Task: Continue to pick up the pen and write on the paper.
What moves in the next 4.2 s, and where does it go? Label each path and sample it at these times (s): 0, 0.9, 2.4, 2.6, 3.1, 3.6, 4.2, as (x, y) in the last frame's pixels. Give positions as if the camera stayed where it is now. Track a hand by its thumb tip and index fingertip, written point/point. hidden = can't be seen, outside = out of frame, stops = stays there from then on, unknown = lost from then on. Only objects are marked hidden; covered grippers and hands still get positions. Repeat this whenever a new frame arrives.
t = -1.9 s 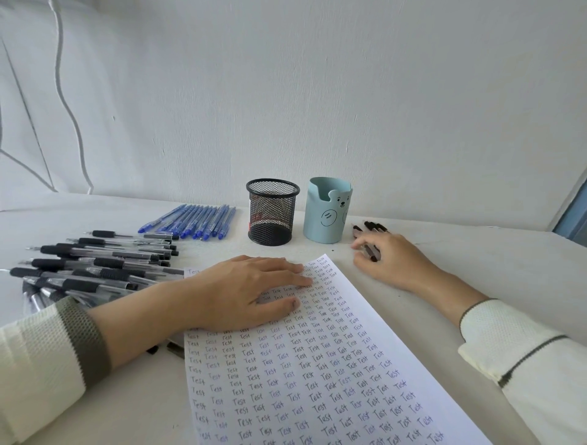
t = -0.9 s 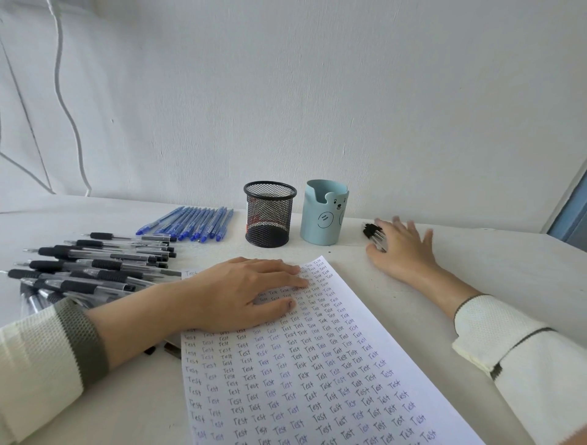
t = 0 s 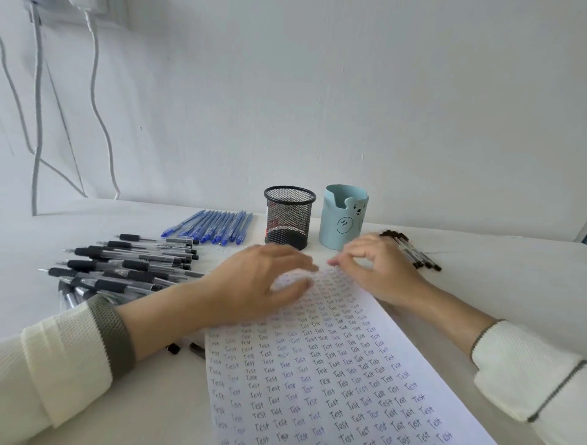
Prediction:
clear pen with black grip: (156, 239) (203, 216) (372, 216) (361, 235) (373, 248) (374, 242) (370, 243)
left hand: (313, 280)/(323, 265) (221, 217)/(217, 214) (306, 283)/(315, 268) (310, 302)/(318, 275) (309, 304)/(320, 277) stops
right hand: (335, 257)/(327, 266) (331, 273)/(317, 273) (366, 207)/(356, 215) (355, 227)/(331, 204) (340, 242)/(329, 250) (339, 263)/(355, 272) (335, 263)/(353, 273)

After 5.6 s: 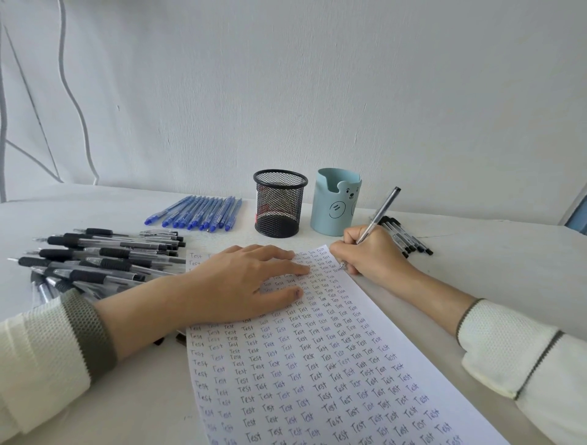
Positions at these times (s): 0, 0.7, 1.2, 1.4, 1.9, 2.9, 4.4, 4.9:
clear pen with black grip: (371, 227) (393, 211) (393, 222) (380, 243) (374, 239) (388, 236) (388, 236) hidden
clear pen with black grip: hidden hidden hidden hidden hidden (174, 205) (303, 269) (358, 208)
left hand: (304, 291)/(316, 266) (305, 292)/(315, 267) (303, 291)/(315, 266) (303, 292)/(315, 267) (304, 290)/(316, 265) (206, 205)/(208, 207) (275, 264)/(273, 236) (302, 294)/(322, 263)
right hand: (337, 249)/(353, 258) (393, 179)/(363, 189) (378, 222)/(370, 219) (391, 243)/(361, 236) (375, 237)/(362, 225) (325, 267)/(317, 263) (320, 270)/(295, 272) (346, 203)/(340, 208)

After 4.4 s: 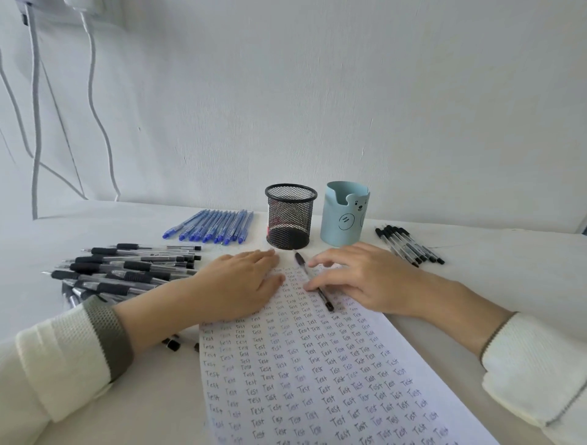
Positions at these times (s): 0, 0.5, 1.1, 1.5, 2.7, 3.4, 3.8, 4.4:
clear pen with black grip: (314, 281) (366, 221) (385, 230) (376, 239) (375, 239) (379, 239) (399, 221) (402, 227)
left hand: (287, 276)/(284, 249) (314, 306)/(332, 275) (312, 312)/(328, 279) stops
right hand: (331, 282)/(306, 284) (354, 217)/(348, 221) (360, 220)/(335, 237) (334, 258)/(353, 272) (338, 262)/(354, 275) (341, 257)/(352, 271) (401, 195)/(376, 205) (390, 229)/(389, 230)

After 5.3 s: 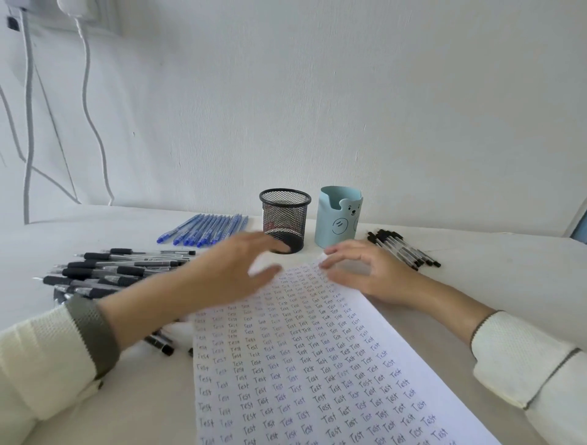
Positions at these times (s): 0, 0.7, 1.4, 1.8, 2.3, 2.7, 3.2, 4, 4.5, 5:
white paper sheet with handwriting: (310, 352) (310, 352) (285, 356) (284, 358) (306, 350) stops
clear pen with black grip: hidden (201, 229) (284, 291) (310, 279) (367, 219) (369, 240) stops
left hand: (285, 268)/(295, 246) (226, 228)/(222, 228) (247, 261)/(273, 247) (271, 271)/(278, 269) (306, 324)/(318, 280) stops
right hand: (327, 276)/(320, 269) (327, 277)/(317, 277) (317, 290)/(285, 289) (311, 274)/(297, 268) (356, 200)/(352, 211) (341, 231)/(321, 245) (330, 266)/(348, 277) (332, 268)/(350, 277) stops

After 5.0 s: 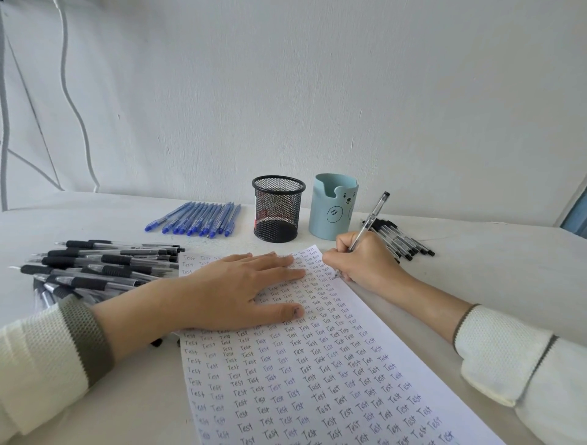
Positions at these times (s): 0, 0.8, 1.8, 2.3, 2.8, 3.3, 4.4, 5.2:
clear pen with black grip: (364, 229) (400, 209) (379, 232) hidden hidden hidden hidden hidden
clear pen with black grip: hidden hidden hidden hidden (142, 243) (272, 262) (361, 218) (376, 242)
left hand: (302, 311)/(316, 266) (305, 311)/(317, 267) (302, 311)/(316, 267) (286, 266)/(295, 243) (174, 243)/(171, 241) (286, 270)/(289, 261) (295, 317)/(310, 273) (296, 311)/(313, 274)
right hand: (331, 257)/(347, 266) (399, 187)/(386, 185) (368, 244)/(358, 229) (330, 250)/(324, 249) (320, 275)/(307, 267) (322, 270)/(308, 266) (352, 211)/(344, 214) (310, 252)/(328, 261)

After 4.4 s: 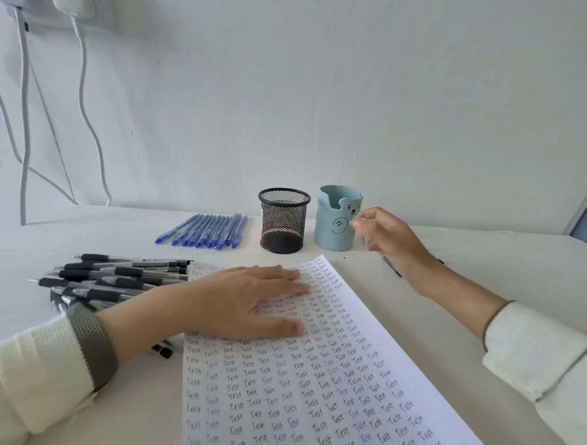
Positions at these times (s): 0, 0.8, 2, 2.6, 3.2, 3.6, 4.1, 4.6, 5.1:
clear pen with black grip: (365, 229) (380, 254) (368, 243) (368, 243) (368, 244) (391, 223) (411, 201) (404, 243) hidden
right hand: (356, 223)/(349, 225) (316, 264)/(334, 272) (329, 269)/(349, 278) (332, 269)/(351, 279) (335, 269)/(352, 279) (379, 197)/(361, 215) (409, 187)/(401, 201) (399, 245)/(385, 238) (366, 241)/(352, 243)

